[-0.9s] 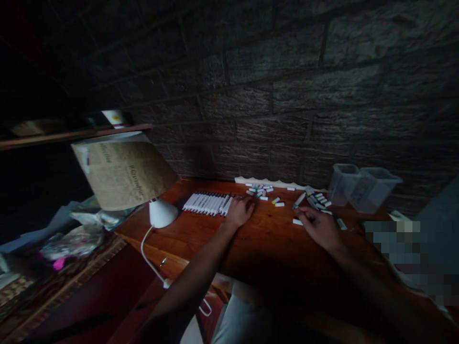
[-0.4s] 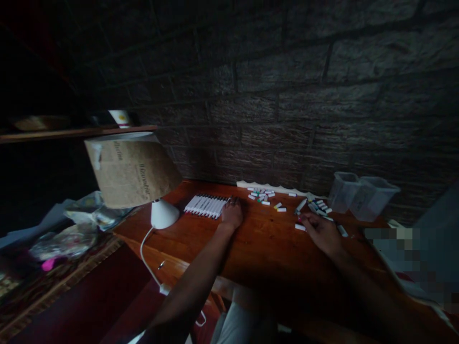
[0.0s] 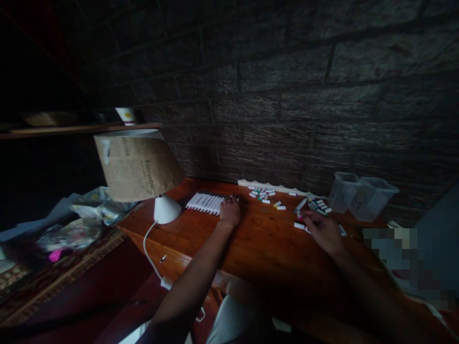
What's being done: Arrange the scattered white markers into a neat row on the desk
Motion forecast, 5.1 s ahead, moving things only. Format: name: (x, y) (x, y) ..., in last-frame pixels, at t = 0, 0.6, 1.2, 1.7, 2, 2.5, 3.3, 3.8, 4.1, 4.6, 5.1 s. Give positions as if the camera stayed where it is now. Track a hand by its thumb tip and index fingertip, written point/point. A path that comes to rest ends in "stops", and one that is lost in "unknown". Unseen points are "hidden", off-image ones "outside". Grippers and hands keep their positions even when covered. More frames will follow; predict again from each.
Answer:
left hand: (233, 209)/(233, 199) (237, 208)/(233, 206) (233, 210)/(235, 210) (235, 211)/(239, 204) (236, 212)/(238, 209) (244, 212)/(239, 204) (248, 213)/(240, 209) (255, 216)/(244, 203) (252, 214)/(241, 203) (264, 220)/(262, 206) (257, 217)/(247, 207)

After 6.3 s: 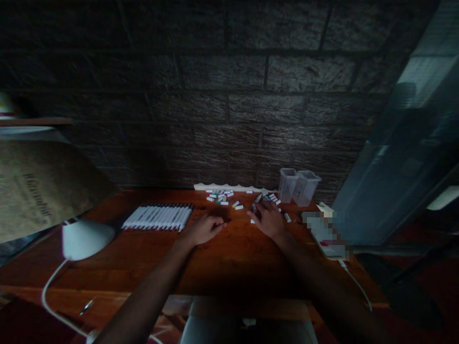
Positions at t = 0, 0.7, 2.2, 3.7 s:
white marker: (257, 199) (259, 204) (218, 207) hidden
left hand: (226, 225)/(220, 233) (227, 225)/(222, 232) (215, 204)/(219, 200) (193, 215)/(191, 215)
right hand: (251, 212)/(252, 205) (265, 207)/(264, 209) (247, 215)/(247, 218) (246, 219)/(246, 225)

